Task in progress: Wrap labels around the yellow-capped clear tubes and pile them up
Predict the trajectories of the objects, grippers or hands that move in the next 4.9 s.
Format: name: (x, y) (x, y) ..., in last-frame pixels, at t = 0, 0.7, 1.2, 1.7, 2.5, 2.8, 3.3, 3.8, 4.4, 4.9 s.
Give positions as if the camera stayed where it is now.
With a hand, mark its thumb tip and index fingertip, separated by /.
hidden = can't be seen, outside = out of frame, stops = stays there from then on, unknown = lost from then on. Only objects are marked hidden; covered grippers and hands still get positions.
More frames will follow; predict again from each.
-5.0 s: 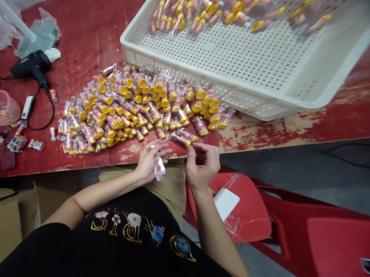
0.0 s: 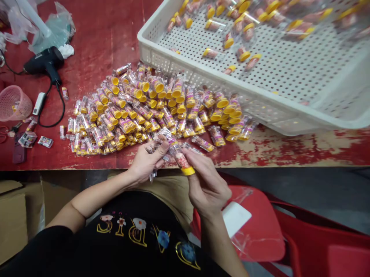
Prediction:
bunch of printed plastic label sleeves: (153, 162) (155, 162) (156, 161) (156, 166) (136, 157) (138, 152) (154, 161) (148, 159) (155, 159) (159, 157)
yellow-capped clear tube: (182, 160) (177, 153) (174, 154) (199, 136) hidden hidden hidden hidden hidden hidden
yellow-capped clear tube: (230, 70) (230, 70) (230, 70) (230, 70) (230, 70) (242, 54) (196, 152) (195, 154) (182, 151) (181, 152)
left hand: (174, 141)/(166, 151) (182, 155)/(172, 160) (189, 168)/(177, 165) (173, 145)/(174, 152) (148, 136)/(146, 140) (149, 133)/(147, 134) (169, 141)/(162, 146) (159, 134)/(154, 144) (180, 146)/(171, 142) (186, 157)/(179, 135)
right hand: (185, 170)/(190, 156) (183, 165)/(188, 155) (181, 161)/(187, 160) (206, 141)/(208, 138) unknown

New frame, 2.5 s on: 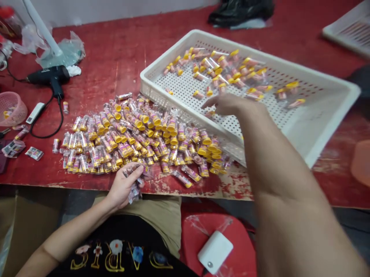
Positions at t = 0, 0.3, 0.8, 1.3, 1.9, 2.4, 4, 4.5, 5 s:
bunch of printed plastic label sleeves: (135, 183) (137, 179) (151, 189) (146, 188) (153, 189) (157, 187) (152, 179) (148, 181) (153, 190)
yellow-capped clear tube: (210, 113) (224, 109) (189, 184) (189, 187) (177, 183) (176, 184) hidden hidden hidden
yellow-capped clear tube: (232, 117) (232, 117) (232, 117) (232, 117) (232, 117) (232, 117) (238, 104) (188, 179) (214, 202)
left hand: (149, 165)/(144, 166) (149, 163)/(145, 161) (167, 173)/(159, 174) (160, 167)/(152, 172) (178, 181)/(168, 173) (182, 191)/(175, 168) (163, 161)/(163, 157) (163, 162)/(156, 163) (167, 164)/(160, 165)

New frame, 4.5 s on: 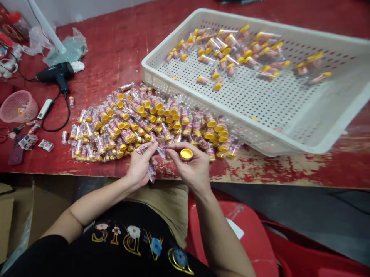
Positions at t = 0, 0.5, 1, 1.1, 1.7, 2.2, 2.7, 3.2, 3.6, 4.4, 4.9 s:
bunch of printed plastic label sleeves: (149, 162) (155, 171) (157, 170) (156, 170) (161, 171) (163, 166) (168, 170) (168, 172) (168, 171) (161, 169) (161, 169)
yellow-capped clear tube: (186, 155) (209, 167) (184, 171) (189, 175) (188, 172) (192, 168) (206, 166) (206, 163) (203, 159) hidden hidden
yellow-capped clear tube: (219, 84) (219, 84) (219, 84) (219, 84) (219, 84) (219, 84) (219, 84) (219, 84) (219, 84) (199, 129) (186, 161)
left hand: (163, 142)/(157, 146) (167, 144)/(161, 147) (168, 143)/(166, 146) (169, 143)/(167, 146) (180, 150)/(172, 149) (185, 152)/(173, 143) (195, 161)/(181, 145) (197, 172)/(184, 147) (194, 169)/(181, 146) (172, 143)/(167, 151) (174, 144)/(168, 147)
right hand: (164, 148)/(166, 148) (216, 169)/(216, 150) (184, 185)/(188, 178) (193, 182)/(196, 179) (189, 187)/(201, 177) (186, 187)/(185, 172) (188, 183)/(199, 173) (195, 175)/(208, 172) (192, 172)/(203, 169) (239, 43)/(233, 58) (168, 157)/(170, 153)

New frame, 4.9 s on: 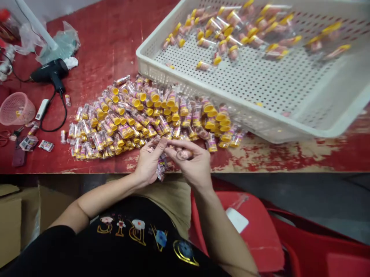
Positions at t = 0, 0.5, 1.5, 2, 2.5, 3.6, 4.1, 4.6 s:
bunch of printed plastic label sleeves: (160, 164) (156, 168) (161, 170) (165, 170) (166, 167) (159, 166) (152, 155) (153, 164)
yellow-capped clear tube: (184, 155) (193, 155) (178, 156) (182, 160) (182, 151) hidden hidden hidden
yellow-capped clear tube: (203, 66) (203, 66) (203, 66) (203, 66) (203, 66) (201, 62) (179, 148) (189, 153)
left hand: (171, 139)/(167, 142) (168, 141)/(160, 148) (181, 152)/(173, 140) (193, 163)/(179, 139) (189, 153)/(178, 134) (167, 139)/(167, 145) (162, 132)/(161, 136) (167, 142)/(160, 148)
right hand: (166, 152)/(169, 148) (173, 152)/(176, 150) (184, 171)/(191, 157) (189, 172)/(198, 165) (190, 162)/(194, 154) (204, 63)/(203, 63) (163, 147)/(166, 146) (169, 144)/(170, 143)

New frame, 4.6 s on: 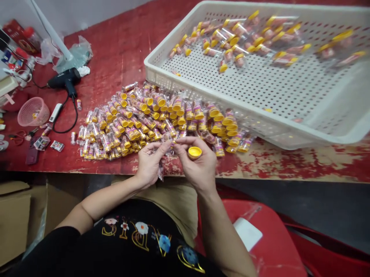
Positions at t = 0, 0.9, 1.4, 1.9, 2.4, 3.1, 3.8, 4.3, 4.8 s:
bunch of printed plastic label sleeves: (159, 163) (168, 170) (163, 169) (168, 170) (172, 173) (170, 165) (162, 173) (158, 161) (162, 158)
yellow-capped clear tube: (195, 152) (204, 159) (180, 160) (196, 156) (197, 150) (193, 140) hidden hidden hidden
yellow-capped clear tube: (223, 66) (223, 66) (223, 66) (223, 66) (223, 66) (223, 66) (223, 66) (228, 44) (200, 153)
left hand: (173, 142)/(166, 148) (176, 138)/(176, 145) (177, 142)/(171, 144) (195, 156)/(185, 154) (200, 163)/(188, 157) (194, 154)/(180, 134) (171, 149)/(171, 144) (164, 134)/(161, 144) (177, 138)/(173, 137)
right hand: (175, 144)/(176, 143) (196, 167)/(201, 156) (180, 176)/(186, 160) (189, 172)/(197, 157) (193, 165)/(198, 159) (192, 158)/(196, 150) (227, 80)/(224, 80) (216, 41)/(217, 50) (172, 146)/(178, 145)

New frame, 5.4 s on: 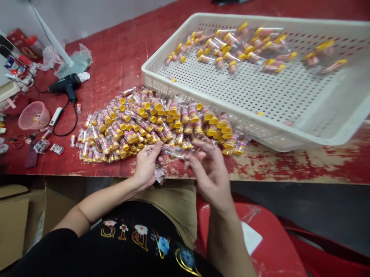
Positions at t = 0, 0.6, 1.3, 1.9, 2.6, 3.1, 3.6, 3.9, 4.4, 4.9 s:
bunch of printed plastic label sleeves: (158, 168) (158, 163) (165, 168) (161, 171) (154, 171) (146, 165) (152, 169) (159, 168) (158, 157) (155, 163)
yellow-capped clear tube: (184, 155) (189, 163) (187, 161) (195, 136) hidden hidden hidden hidden hidden hidden
yellow-capped clear tube: hidden hidden hidden hidden hidden hidden hidden (198, 152) (197, 149) (191, 167)
left hand: (165, 140)/(160, 153) (178, 145)/(167, 148) (191, 162)/(184, 143) (169, 147)/(169, 144) (163, 144)/(160, 152) (155, 144)/(148, 153) (167, 150)/(153, 154) (177, 149)/(163, 148) (175, 135)/(164, 145) (170, 140)/(164, 150)
right hand: (188, 158)/(190, 143) (190, 173)/(193, 154) (195, 171)/(200, 164) (203, 141)/(204, 135) (210, 67)/(217, 61) (187, 87)/(189, 80) unknown

